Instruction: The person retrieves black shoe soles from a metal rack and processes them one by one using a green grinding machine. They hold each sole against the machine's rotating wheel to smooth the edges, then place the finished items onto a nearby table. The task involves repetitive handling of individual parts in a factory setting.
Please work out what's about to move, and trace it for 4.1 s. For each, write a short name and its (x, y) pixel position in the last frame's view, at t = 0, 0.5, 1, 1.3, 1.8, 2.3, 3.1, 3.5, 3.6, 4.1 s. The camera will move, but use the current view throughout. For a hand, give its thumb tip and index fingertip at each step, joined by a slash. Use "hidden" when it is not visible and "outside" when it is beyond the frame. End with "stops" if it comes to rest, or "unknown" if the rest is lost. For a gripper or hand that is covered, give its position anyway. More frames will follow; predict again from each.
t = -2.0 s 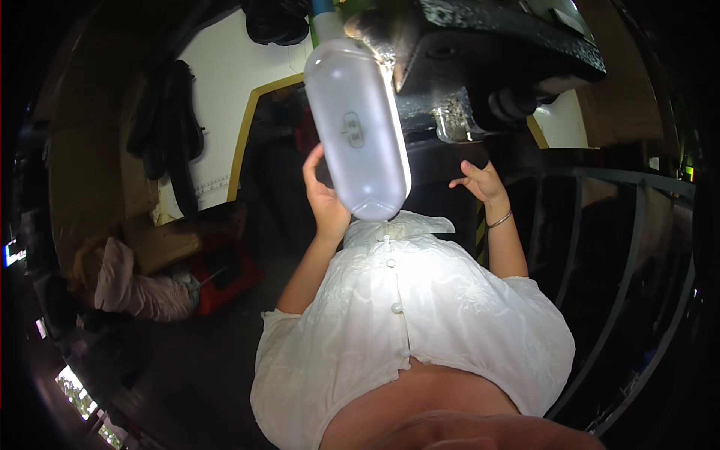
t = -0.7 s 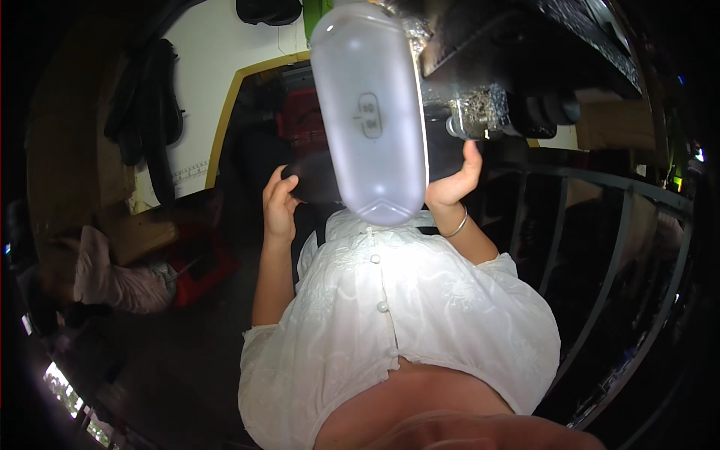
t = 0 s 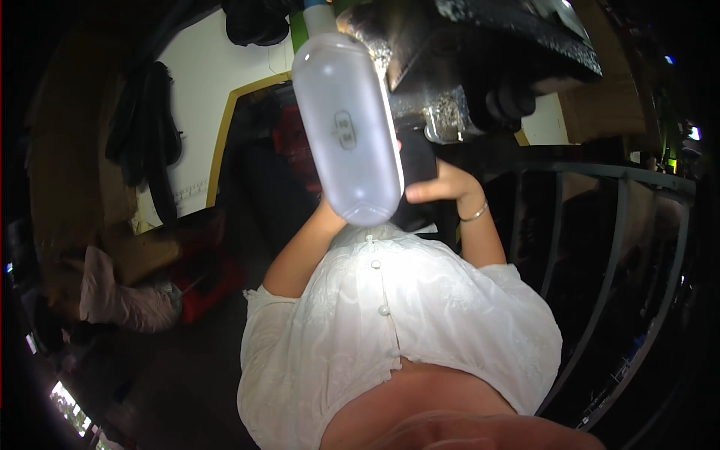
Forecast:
black shoe sole: (409, 174) (418, 164) (333, 180) (389, 182) (511, 62) hidden hidden hidden hidden hidden
black shoe sole: (159, 163) (159, 163) (159, 163) (159, 163) (159, 163) (148, 155) (351, 193) (400, 181) (410, 174) (377, 172)
left hand: (389, 146)/(396, 152) (340, 175)/(347, 162) (262, 186)/(262, 170) (350, 208)/(351, 190) (369, 184)/(361, 165) (185, 181)/(163, 186) (358, 184)/(352, 152) (385, 148)/(383, 151) (378, 152)/(381, 154) (303, 174)/(303, 161)
right hand: (414, 193)/(396, 172) (510, 107)/(498, 95) (414, 144)/(389, 121) (395, 143)/(379, 131) (534, 66)/(537, 55) (466, 65)/(475, 56) (390, 199)/(386, 191) (415, 218)/(409, 201) (453, 195)/(447, 175) (481, 121)/(468, 104)

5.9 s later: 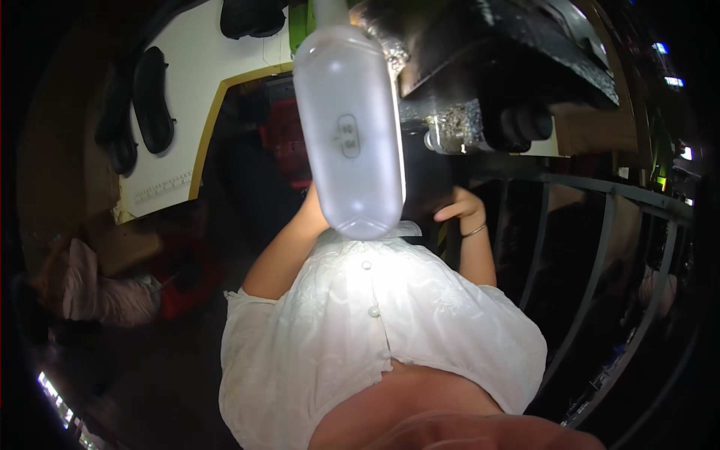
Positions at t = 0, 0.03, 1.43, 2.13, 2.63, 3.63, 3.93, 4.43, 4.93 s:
black shoe sole: (414, 182) (414, 182) (533, 73) hidden hidden hidden hidden hidden hidden
black shoe sole: (152, 100) (152, 100) (160, 92) (312, 169) (388, 181) (378, 183) (397, 190) (413, 169) (318, 184)
left hand: (371, 154)/(384, 161) (369, 156)/(382, 162) (205, 131)/(179, 131) (258, 176)/(247, 161) (373, 149)/(373, 157) (349, 206)/(350, 192) (371, 151)/(370, 151) (338, 182)/(340, 158) (250, 189)/(250, 171)
right hand: (435, 220)/(418, 197) (452, 210)/(437, 186) (556, 118)/(564, 114) (376, 183)/(378, 139) (406, 214)/(402, 188) (388, 148)/(376, 133) (398, 190)/(385, 156) (503, 121)/(495, 108) (417, 143)/(392, 115)

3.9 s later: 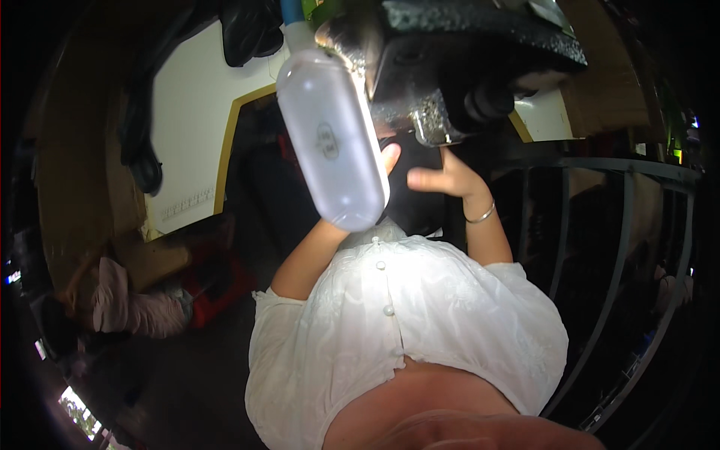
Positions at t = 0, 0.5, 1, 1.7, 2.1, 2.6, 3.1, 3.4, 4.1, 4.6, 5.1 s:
black shoe sole: (411, 189) (423, 167) (334, 190) hidden hidden hidden hidden hidden hidden hidden hidden
black shoe sole: (143, 163) (143, 163) (143, 163) (143, 163) (143, 163) (132, 169) (399, 172) (405, 177) (371, 184) (403, 188) (437, 163)
left hand: (384, 154)/(384, 154) (354, 186)/(354, 163) (272, 199)/(272, 183) (399, 201)/(395, 189) (264, 141)/(247, 129) (151, 177)/(133, 177) (395, 181)/(390, 163) (413, 146)/(413, 146) (300, 200)/(300, 189) (389, 166)/(385, 153) (368, 167)/(374, 158)
right hand: (414, 189)/(398, 156) (510, 110)/(501, 97) (426, 141)/(400, 116) (472, 89)/(472, 78) (491, 32)/(498, 21) (442, 103)/(446, 92) (388, 185)/(382, 156) (413, 208)/(406, 184) (455, 145)/(428, 126) (388, 148)/(379, 135) (516, 126)/(507, 109)

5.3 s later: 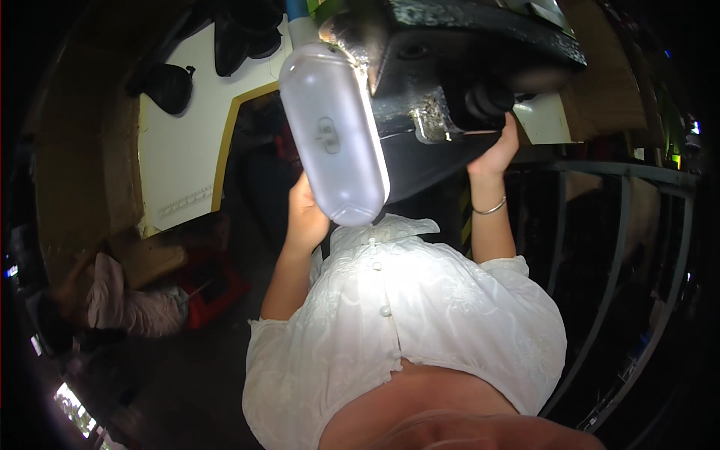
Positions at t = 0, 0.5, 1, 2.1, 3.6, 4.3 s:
black shoe sole: (411, 163) (336, 184) (376, 186) (523, 28) hidden hidden
black shoe sole: (168, 87) (168, 87) (168, 87) (168, 87) (342, 220) (420, 171)
left hand: (335, 178)/(337, 164) (283, 197)/(283, 181) (371, 175)/(365, 163) (316, 159)/(308, 145) (368, 167)/(354, 146) (372, 166)/(384, 165)
right hand: (504, 107)/(484, 89) (402, 148)/(382, 128) (360, 165)/(356, 148) (558, 66)/(562, 53) (387, 207)/(376, 190) (494, 162)/(480, 145)

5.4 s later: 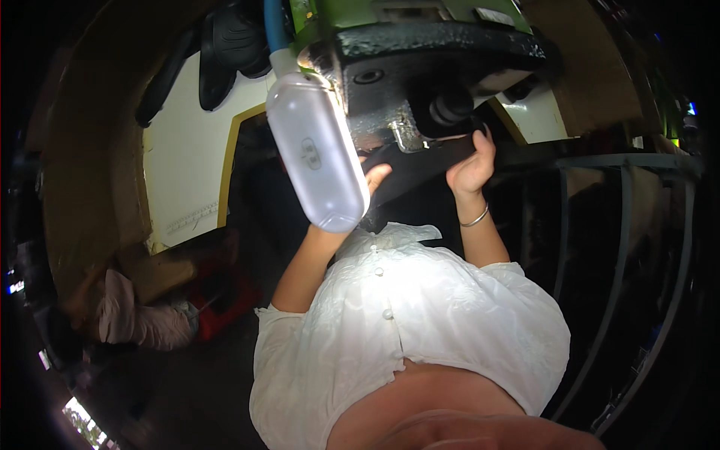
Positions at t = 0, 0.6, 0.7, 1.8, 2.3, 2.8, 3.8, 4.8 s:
black shoe sole: (414, 166) (379, 193) (388, 198) (349, 195) (385, 190) (552, 24) outside hidden
stack of black shoe soles: (238, 40) (238, 40) (238, 40) (238, 40) (238, 40) (238, 40) hidden (209, 29)
left hand: (382, 170)/(366, 161) (361, 196)/(349, 186) (378, 181)/(364, 171) (256, 212)/(260, 198) (370, 226)/(372, 214) (356, 193)/(351, 185) (317, 173)/(317, 169) (254, 45)/(210, 59)
right hand: (476, 137)/(461, 116) (383, 164)/(374, 142) (376, 165)/(367, 146) (433, 143)/(410, 123) (376, 162)/(365, 133) (531, 46)/(538, 31) (389, 11)/outside (405, 48)/(409, 24)

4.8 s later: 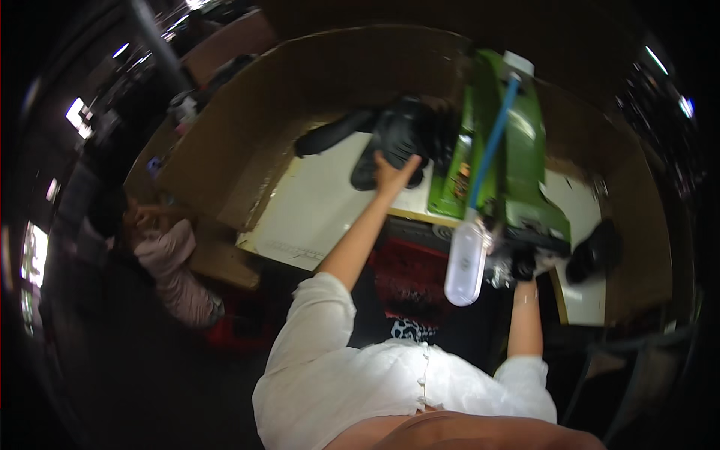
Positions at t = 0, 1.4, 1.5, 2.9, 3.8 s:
stack of black shoe soles: (403, 133) (300, 178) (303, 190) (323, 193) (323, 193)
left hand: (419, 163)/(382, 149) (301, 196)/(286, 198) (299, 217)/(262, 210) (464, 313)/(461, 301) (389, 284)/(394, 277)
right hand: (514, 221)/(524, 204) (502, 285)/(505, 278) (488, 284)/(493, 274) (473, 312)/(468, 301) (519, 307)/(509, 288)

